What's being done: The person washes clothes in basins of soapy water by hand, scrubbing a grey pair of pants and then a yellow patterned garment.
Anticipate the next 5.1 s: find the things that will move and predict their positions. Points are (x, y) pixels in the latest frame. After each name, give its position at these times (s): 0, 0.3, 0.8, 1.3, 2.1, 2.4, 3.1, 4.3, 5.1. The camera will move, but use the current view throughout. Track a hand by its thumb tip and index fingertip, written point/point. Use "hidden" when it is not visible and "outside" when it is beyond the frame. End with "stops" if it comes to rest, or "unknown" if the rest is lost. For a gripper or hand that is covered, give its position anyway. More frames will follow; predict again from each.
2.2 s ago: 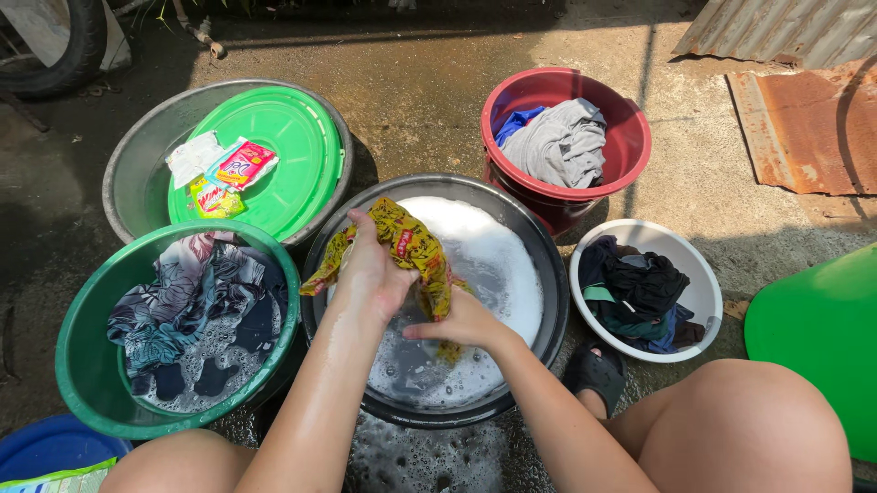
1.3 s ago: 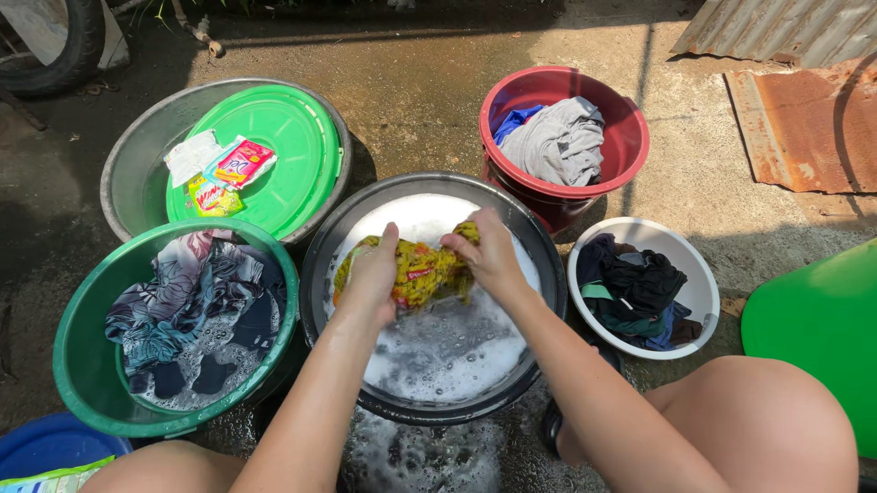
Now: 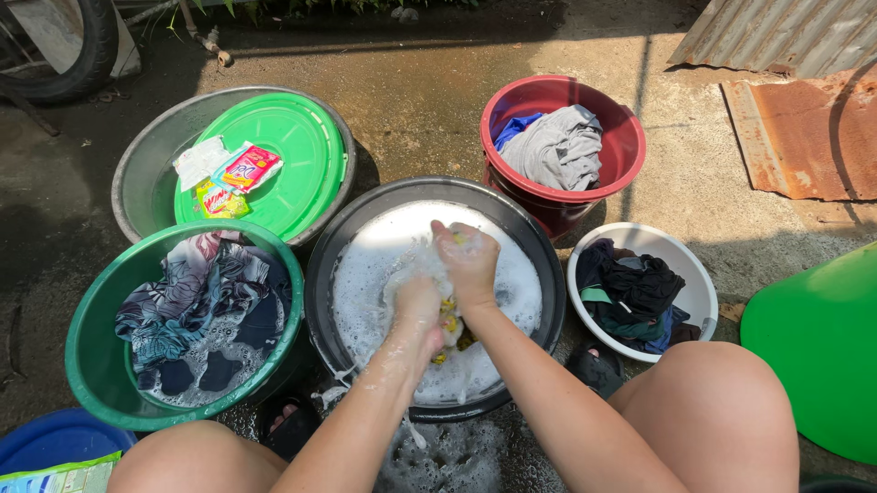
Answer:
yellow patterned garment: (449, 320) (453, 325) (452, 302) (421, 299) (422, 284) (428, 277) (458, 285) (433, 309) (429, 302)
left hand: (419, 267)/(433, 268) (420, 264)/(439, 274) (456, 293)/(428, 288) (373, 249)/(407, 250) (393, 244)/(416, 246) (369, 244)/(387, 245) (404, 256)/(412, 268) (431, 367)/(432, 361) (423, 257)/(403, 251)
right hand: (421, 233)/(431, 261) (424, 233)/(445, 264) (453, 248)/(456, 228) (381, 280)/(390, 281) (428, 340)/(441, 292) (456, 261)/(435, 248) (499, 227)/(512, 243) (458, 362)/(463, 354) (479, 236)/(467, 233)

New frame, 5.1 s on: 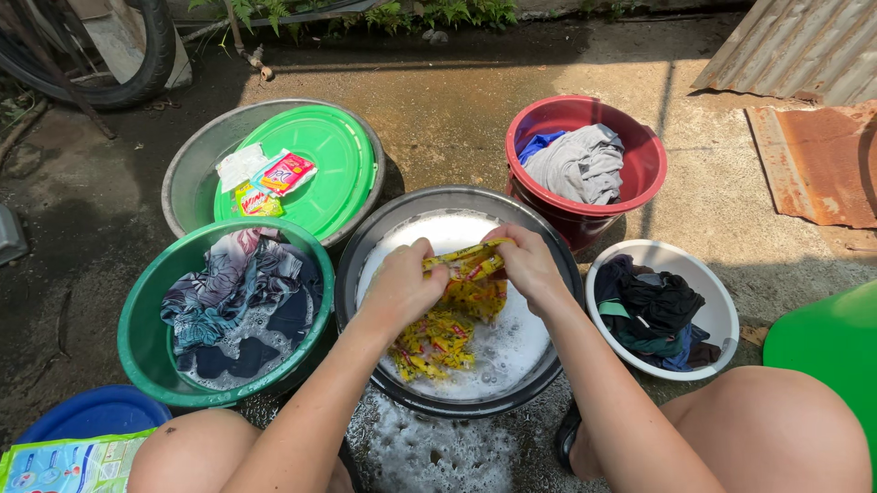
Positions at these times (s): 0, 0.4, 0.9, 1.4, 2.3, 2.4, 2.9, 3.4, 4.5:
yellow patterned garment: (451, 308) (455, 299) (465, 234) (461, 320) (471, 290) (465, 313) (448, 268) (451, 332) (493, 270)
left hand: (448, 264)/(430, 259) (424, 269)/(418, 265) (360, 208)/(374, 192) (436, 371)/(435, 369) (432, 248)/(454, 255) (449, 249)/(460, 262) (388, 226)/(416, 227) (434, 234)/(453, 237) (445, 243)/(462, 249)
right hand: (501, 248)/(489, 246) (502, 228)/(486, 228) (598, 181)/(586, 180) (504, 382)/(493, 371) (441, 233)/(441, 257) (446, 227)/(451, 251) (476, 235)/(457, 225) (429, 232)/(436, 248) (445, 228)/(453, 250)

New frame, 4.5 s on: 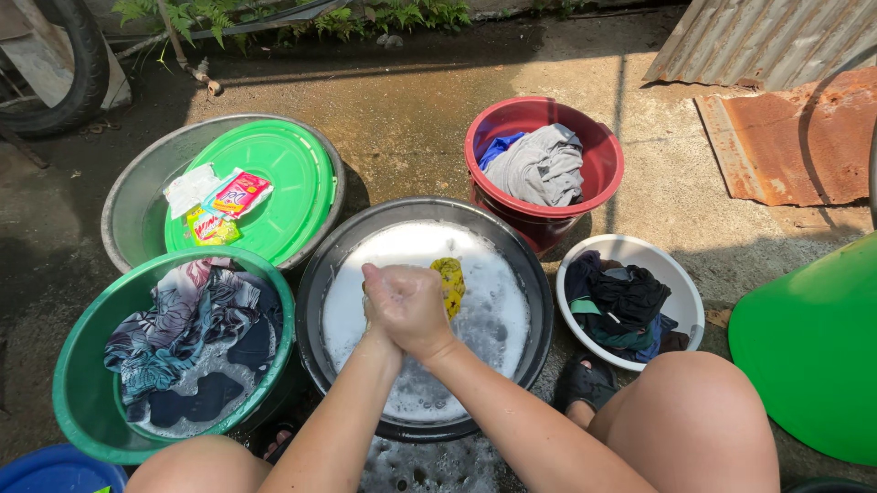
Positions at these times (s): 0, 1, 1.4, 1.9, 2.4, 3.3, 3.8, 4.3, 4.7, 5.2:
yellow patterned garment: (447, 286) (407, 277) (402, 324) (426, 315) (411, 337) (417, 359) (399, 283) (428, 319) (413, 298) (403, 280)
left hand: (397, 261)/(415, 266) (326, 248)/(323, 242) (412, 399)/(422, 379) (385, 313)/(379, 299) (387, 380)/(388, 379) (400, 265)/(413, 271) (364, 223)/(377, 235) (398, 260)/(411, 263) (355, 236)/(400, 237) (307, 238)/(346, 233)
right hand: (390, 251)/(401, 272) (488, 273)/(489, 271) (451, 399)/(448, 399) (457, 278)/(453, 278) (477, 397)/(465, 380) (403, 256)/(409, 287) (435, 288)/(424, 269) (399, 234)/(413, 263) (425, 274)/(437, 258) (462, 255)/(430, 241)

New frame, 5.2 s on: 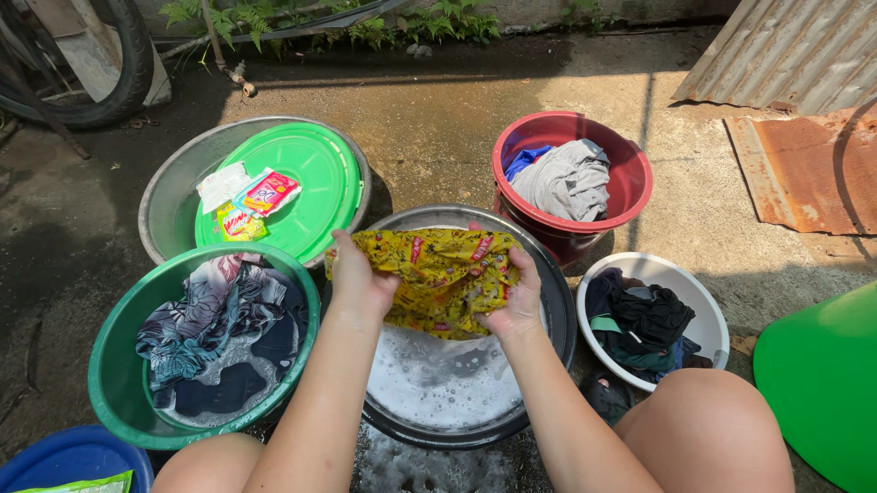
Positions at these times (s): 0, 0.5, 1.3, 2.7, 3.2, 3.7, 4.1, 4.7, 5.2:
yellow patterned garment: (434, 278) (456, 295) (424, 331) (418, 252) (441, 271) (460, 282) (440, 307) (451, 320) (436, 304)
left hand: (342, 230)/(379, 227) (422, 256)/(443, 261) (427, 385)/(419, 384) (376, 202)/(423, 206) (366, 217)/(395, 217) (443, 261)/(459, 263) (422, 304)/(409, 303) (401, 279)/(414, 278) (429, 277)/(440, 284)
right hand: (497, 256)/(465, 241) (431, 248)/(449, 272) (479, 414)/(472, 388) (456, 302)/(456, 283) (486, 277)/(461, 271) (440, 237)/(457, 269) (499, 313)/(508, 306) (484, 314)/(468, 310) (446, 282)/(445, 309)

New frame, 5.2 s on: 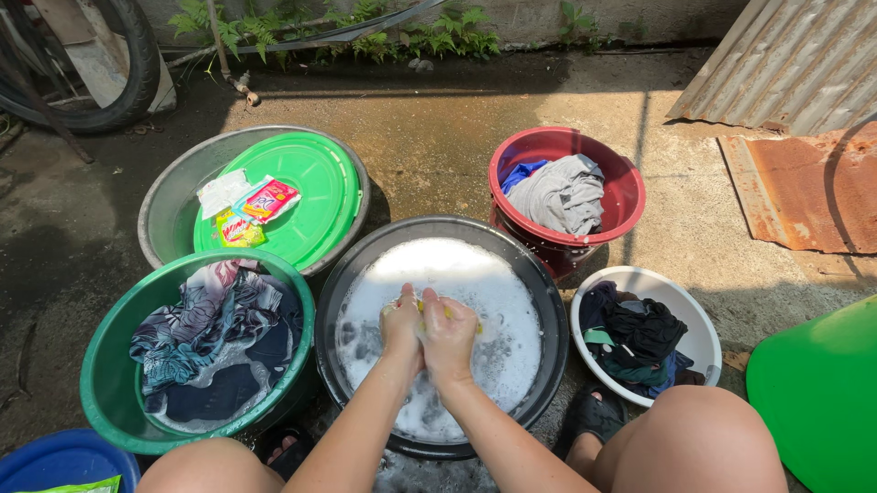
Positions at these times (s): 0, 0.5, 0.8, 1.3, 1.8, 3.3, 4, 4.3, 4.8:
yellow patterned garment: (428, 315) (420, 320) (420, 306) (445, 338) (412, 318) (431, 330) (450, 322) (452, 337) (436, 361)
left hand: (421, 289)/(432, 296) (397, 235)/(417, 248) (389, 281)/(414, 274) (455, 291)/(449, 304) (379, 241)/(414, 259) (450, 364)/(439, 372) (434, 288)/(453, 295) (424, 311)/(414, 320) (410, 398)/(410, 393)
right hand: (437, 293)/(436, 320) (448, 302)/(437, 278) (403, 276)/(405, 278) (448, 250)/(447, 258) (455, 296)/(445, 278) (447, 423)/(455, 383) (445, 262)/(442, 293) (478, 302)/(491, 316) (461, 423)/(455, 402)

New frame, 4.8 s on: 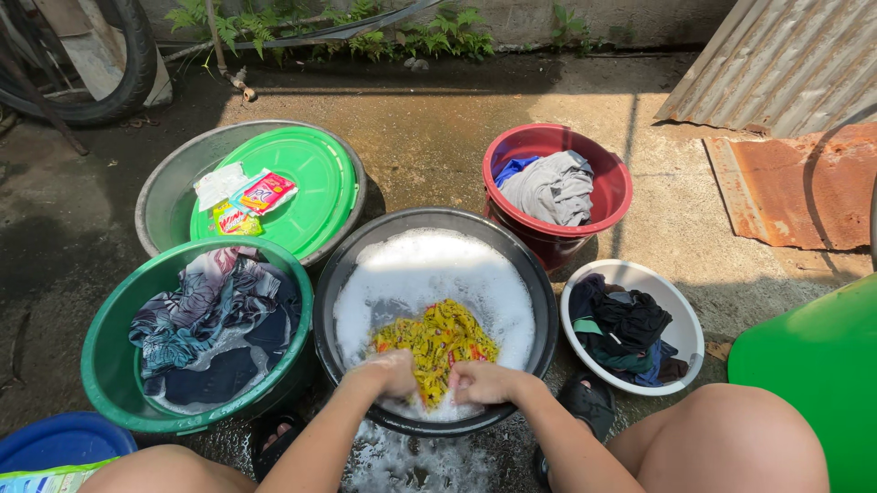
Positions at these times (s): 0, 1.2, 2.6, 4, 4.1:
yellow patterned garment: (436, 346) (447, 297) (438, 286) (458, 239) (439, 256)
left hand: (410, 381)/(410, 377) (440, 268)/(409, 231) (428, 255)/(418, 239) (395, 239)/(418, 236) (402, 226)/(429, 229)
right hand: (459, 406)/(454, 386) (475, 226)/(463, 250) (473, 247)/(462, 252) (518, 171)/(520, 165) (480, 232)/(502, 199)

